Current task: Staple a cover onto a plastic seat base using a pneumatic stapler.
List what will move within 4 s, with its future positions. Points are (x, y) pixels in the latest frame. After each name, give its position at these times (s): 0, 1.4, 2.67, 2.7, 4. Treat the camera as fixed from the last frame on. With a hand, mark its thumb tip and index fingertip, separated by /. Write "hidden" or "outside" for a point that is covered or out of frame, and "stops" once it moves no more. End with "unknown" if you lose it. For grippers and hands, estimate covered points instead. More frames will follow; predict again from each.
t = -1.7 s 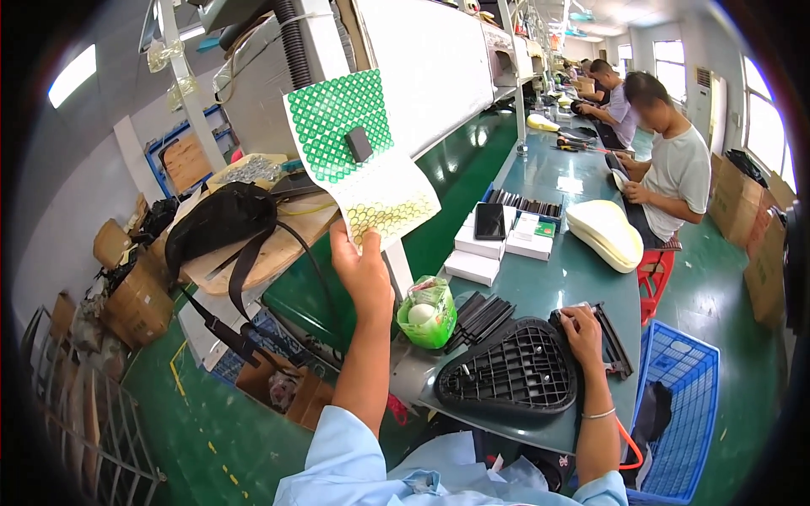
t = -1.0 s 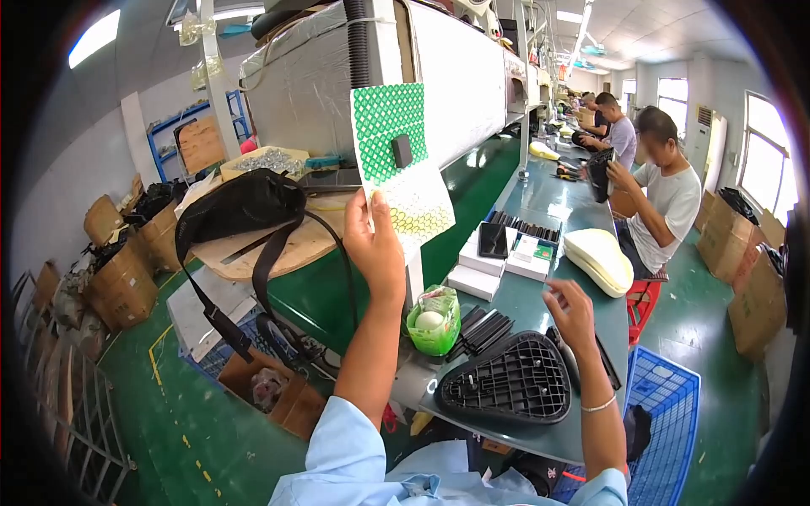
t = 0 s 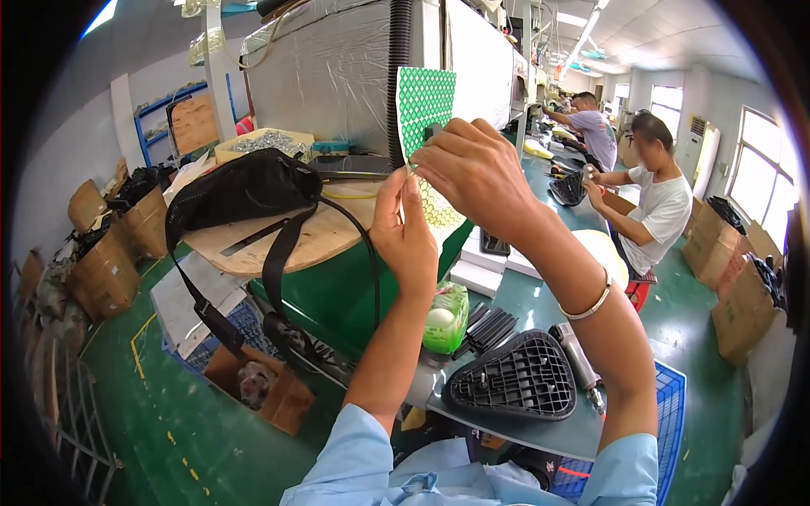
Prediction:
black plastic bicycle seat base: (516, 378) (516, 378) (516, 378) (516, 378) (508, 396)
small round green sticker: (413, 167) (411, 170) (570, 347) (568, 351) hidden
left hand: (414, 184)/(407, 172) (412, 186)/(407, 170) (438, 341)/(440, 328) (436, 345)/(438, 332) (468, 402)/(466, 392)
right hand: (428, 175)/(426, 163) (427, 179)/(427, 166) (575, 354)/(576, 351) (574, 358)/(575, 355) (516, 378)/(516, 373)

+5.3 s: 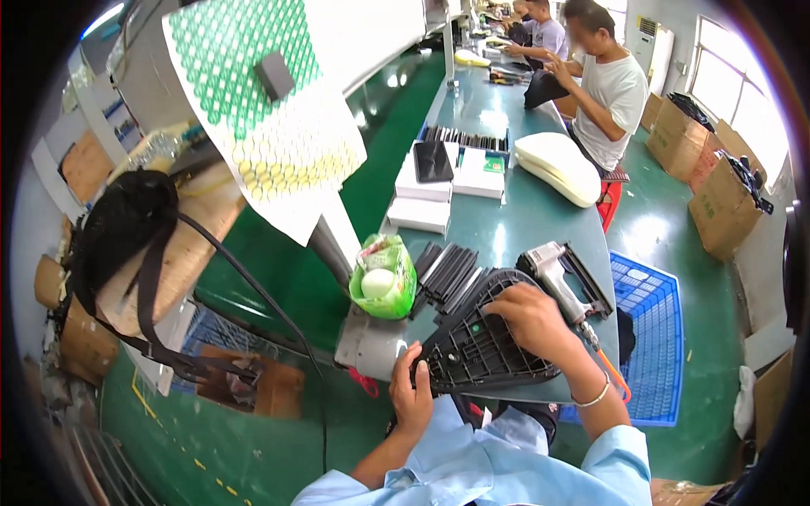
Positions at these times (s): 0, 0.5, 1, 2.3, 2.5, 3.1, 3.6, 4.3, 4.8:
black plastic bicycle seat base: (491, 339) (491, 338) (367, 380) hidden hidden hidden hidden hidden hidden
left hand: (424, 365)/(419, 351) (447, 342)/(436, 341) (317, 389)/(331, 374) (309, 332)/(307, 323) (318, 366)/(315, 359) (512, 416)/(527, 400) (417, 486)/(350, 458) (401, 341)/(350, 296) (476, 327)/(408, 283)
right hand: (514, 316)/(496, 307) (562, 278)/(558, 270) (562, 278)/(556, 270) (551, 281)/(547, 274) (548, 284)/(544, 277) (507, 315)/(500, 310) (508, 312)/(499, 307) (505, 306)/(500, 305) (497, 313)/(493, 307)

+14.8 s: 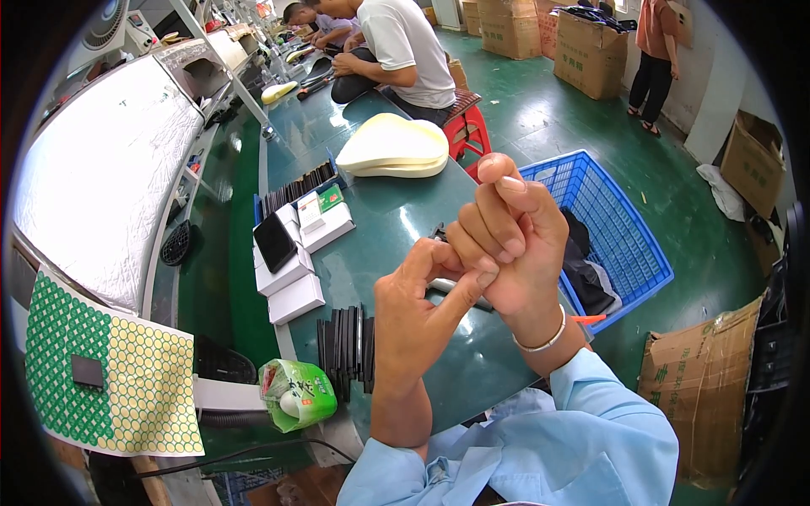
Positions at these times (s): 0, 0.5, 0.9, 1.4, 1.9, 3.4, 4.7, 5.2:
left hand: (487, 270)/(464, 265) (486, 274)/(462, 265) (490, 276)/(464, 265) (490, 276)/(466, 263) (490, 276)/(466, 265) (490, 281)/(464, 269) (326, 240)/(360, 286) (320, 240)/(353, 284)
right hand: (516, 180)/(486, 169) (519, 178)/(494, 166) (517, 182)/(488, 173) (516, 184)/(486, 176) (519, 186)/(489, 179) (520, 193)/(486, 189) (524, 179)/(496, 172) (503, 203)/(466, 197)

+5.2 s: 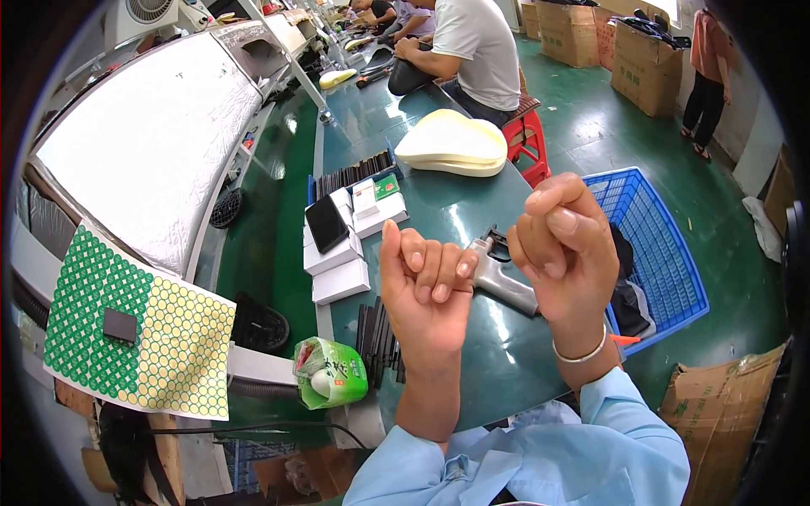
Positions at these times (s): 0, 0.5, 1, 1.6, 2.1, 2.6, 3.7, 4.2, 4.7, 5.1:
left hand: (381, 226)/(409, 273) (349, 240)/(391, 287) (327, 255)/(381, 218) (310, 274)/(363, 181) (294, 290)/(336, 185) (292, 290)/(303, 217) (338, 241)/(362, 259) (342, 237)/(363, 253) (335, 243)/(360, 260) (321, 249)/(355, 265)
right hand: (564, 213)/(531, 203) (461, 294)/(485, 281) (545, 168)/(547, 257) (384, 376)/(367, 253) (379, 362)/(357, 291) (366, 359)/(342, 291) (384, 374)/(351, 334) (389, 373)/(355, 333) (393, 378)/(356, 339) (408, 376)/(365, 348)

